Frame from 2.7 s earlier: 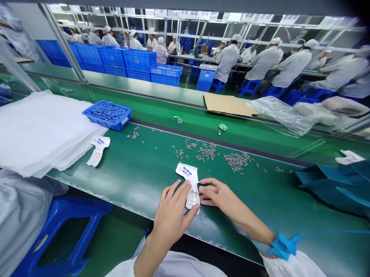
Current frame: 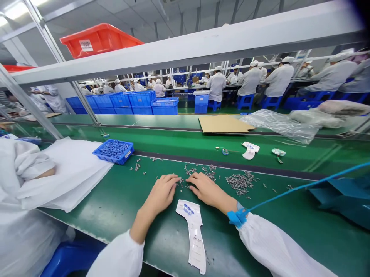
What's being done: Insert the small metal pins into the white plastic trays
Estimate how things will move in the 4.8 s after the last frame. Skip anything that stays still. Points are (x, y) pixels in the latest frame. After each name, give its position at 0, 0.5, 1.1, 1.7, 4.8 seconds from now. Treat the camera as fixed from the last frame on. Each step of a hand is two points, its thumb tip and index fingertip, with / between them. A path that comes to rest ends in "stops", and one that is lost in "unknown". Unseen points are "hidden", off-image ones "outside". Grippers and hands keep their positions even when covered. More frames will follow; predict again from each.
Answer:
pile of small metal pins: (240, 182) (237, 180) (215, 175) (222, 182) (222, 182)
left hand: (175, 187)/(182, 182) (187, 177)/(189, 167) (207, 181)/(210, 168) (204, 178)/(205, 166) (203, 181)/(202, 170)
right hand: (191, 187)/(186, 182) (232, 183)/(240, 169) (217, 176)/(224, 165) (265, 169)/(287, 173) unknown

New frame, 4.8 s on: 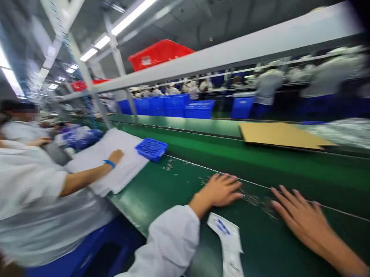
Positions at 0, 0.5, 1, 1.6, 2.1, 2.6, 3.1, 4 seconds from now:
white plastic tray with blue buttons: (230, 243) (230, 243) (234, 251) (232, 249) (234, 255) (232, 250) stops
left hand: (247, 199)/(246, 186) (232, 199)/(232, 187) (230, 254)/(238, 244) (236, 256)/(242, 254) outside/(232, 240) outside/(236, 248) outside/(236, 248) outside/(236, 245)

